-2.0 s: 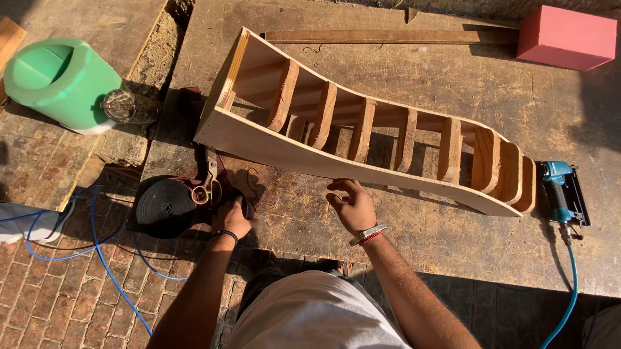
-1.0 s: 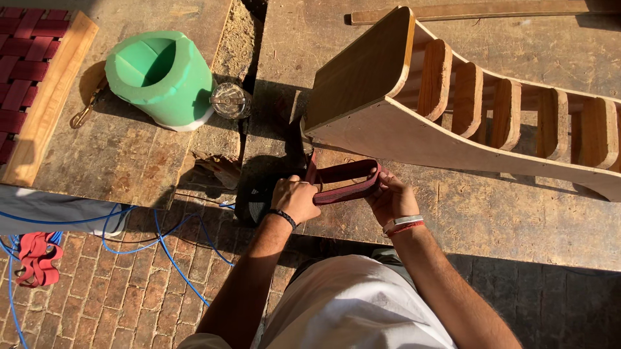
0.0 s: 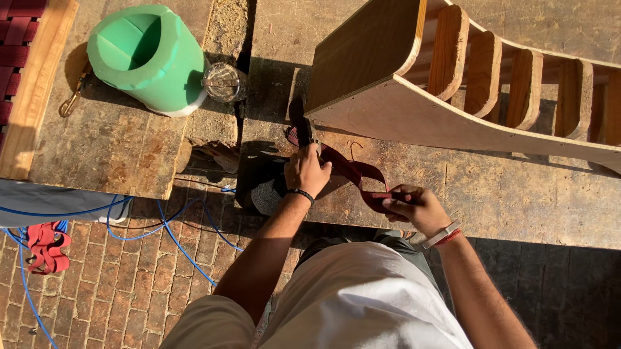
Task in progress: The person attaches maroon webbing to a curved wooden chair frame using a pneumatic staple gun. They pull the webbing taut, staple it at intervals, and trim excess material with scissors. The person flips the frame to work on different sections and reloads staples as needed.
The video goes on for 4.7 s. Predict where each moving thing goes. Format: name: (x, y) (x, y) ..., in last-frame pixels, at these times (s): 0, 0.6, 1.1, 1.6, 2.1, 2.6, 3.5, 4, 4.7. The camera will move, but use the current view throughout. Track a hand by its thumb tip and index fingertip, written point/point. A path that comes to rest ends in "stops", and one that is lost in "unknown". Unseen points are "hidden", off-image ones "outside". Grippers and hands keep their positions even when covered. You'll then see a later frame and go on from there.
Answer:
roll of webbing with black sides: (268, 190) (268, 190) (268, 190) (316, 167) (317, 162) (331, 180) (341, 173) (317, 186) (312, 185)
maroon webbing strap: (361, 176) (431, 205) (497, 222) (480, 193) (467, 174) (469, 173) (444, 186) (434, 172) (414, 162)
brass-handled scissors: (304, 136) (295, 118) (279, 119) stops
left hand: (330, 158)/(318, 140) (304, 133)/(297, 126) (338, 182)/(323, 157) (323, 199)/(323, 182) (340, 185)/(314, 166) (330, 202)/(322, 185) (358, 198)/(352, 173) (287, 190)/(279, 177) (305, 214)/(313, 193)
right hand: (387, 202)/(387, 201) (538, 226)/(536, 227) (581, 245)/(592, 239) unknown

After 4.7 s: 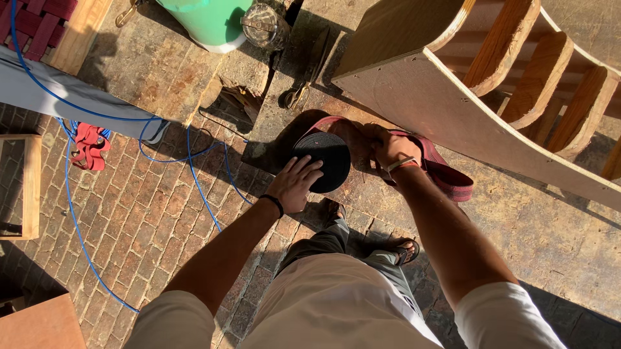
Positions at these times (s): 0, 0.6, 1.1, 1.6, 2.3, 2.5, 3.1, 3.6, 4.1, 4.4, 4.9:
roll of webbing with black sides: (322, 161) (346, 160) (341, 151) (344, 162) (320, 160) (330, 157) (331, 161) (338, 164) (317, 157) (338, 156) (310, 160)
maroon webbing strap: (437, 170) (592, 274) (503, 214) (496, 245) (496, 208) (514, 240) (487, 222) (490, 219) (533, 235) (511, 235) (534, 237)
left hand: (307, 188)/(322, 170) (335, 170)/(345, 152) (361, 165)/(356, 151) (328, 163)/(321, 146) (290, 162)/(290, 139) (341, 191)/(329, 160) (292, 157)/(319, 145) (367, 199)/(357, 170) (259, 153)/(259, 133) (359, 186)/(346, 153) (252, 159)/(252, 138)
right hand: (375, 143)/(383, 136) outside (411, 167)/(423, 153) (512, 195)/(541, 184) (439, 161)/(445, 159) (455, 177)/(471, 164) (419, 167)/(429, 163) (410, 177)/(430, 147) (478, 179)/(487, 178) (443, 178)/(469, 154) (473, 177)/(485, 178)

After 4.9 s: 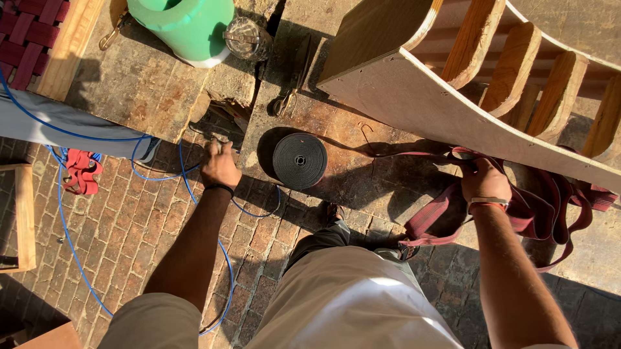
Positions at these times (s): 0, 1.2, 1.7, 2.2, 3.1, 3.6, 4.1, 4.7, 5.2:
maroon webbing strap: (519, 213) (483, 203) (512, 303) (562, 348) outside outside outside outside outside
left hand: (242, 164)/(240, 144) (412, 208)/(409, 183) (411, 273)/(404, 269) (536, 246)/(541, 262) (619, 245)/outside outside outside outside outside
right hand: (457, 162)/(468, 162) (463, 236)/(464, 218) (616, 239)/(616, 234) (576, 277)/(588, 275) outside outside outside outside outside

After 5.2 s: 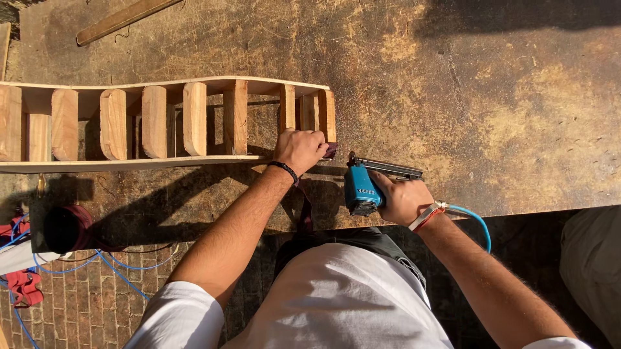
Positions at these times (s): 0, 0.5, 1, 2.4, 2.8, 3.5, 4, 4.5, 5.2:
maroon webbing strap: (329, 151) (330, 151) (332, 150) (333, 146) (300, 165) (172, 186) (67, 170) (82, 134) (66, 138)
blue pneumatic staple gun: (374, 184) (357, 188) (351, 184) (359, 172) (354, 141) (165, 74) (202, 72) (232, 77) (246, 85)
left hand: (328, 143)/(317, 145) (330, 143)/(318, 143) (331, 143)/(318, 146) (328, 138)/(319, 142) (301, 181)/(290, 179) (135, 205)/(118, 218) outside outside outside
right hand: (380, 203)/(372, 168) (364, 210)/(353, 171) (361, 204)/(351, 170) (372, 189)/(361, 158) (357, 158)/(356, 136) (184, 106)/(158, 66) (204, 117)/(212, 68) (243, 119)/(230, 74) (262, 109)/(234, 75)

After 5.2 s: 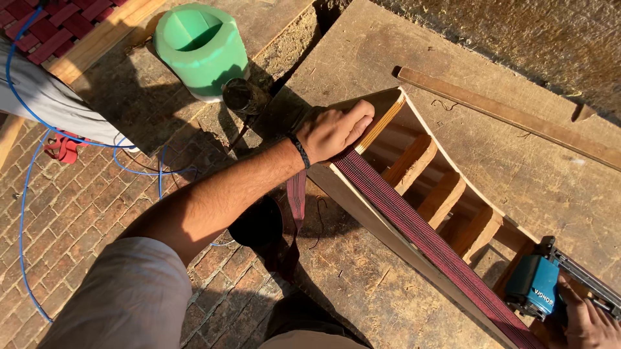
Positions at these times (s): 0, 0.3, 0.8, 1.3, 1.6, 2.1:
maroon webbing strap: (417, 233) (427, 250) (265, 215) (366, 207) (368, 217) (389, 222)
blue pneumatic staple gun: (551, 281) (570, 288) (359, 194) (343, 161) (335, 168) (326, 191)
left hand: (366, 120)/(365, 119) (377, 127)/(376, 126) (383, 165)/(386, 149) (396, 174)/(399, 161) (395, 176)/(398, 162) (387, 173)/(396, 163)
right hand: (548, 315)/(562, 275) (563, 322)/(575, 284) (343, 245)/(365, 253) (330, 209)/(355, 226) (326, 214)/(347, 238) (312, 244)/(327, 261)

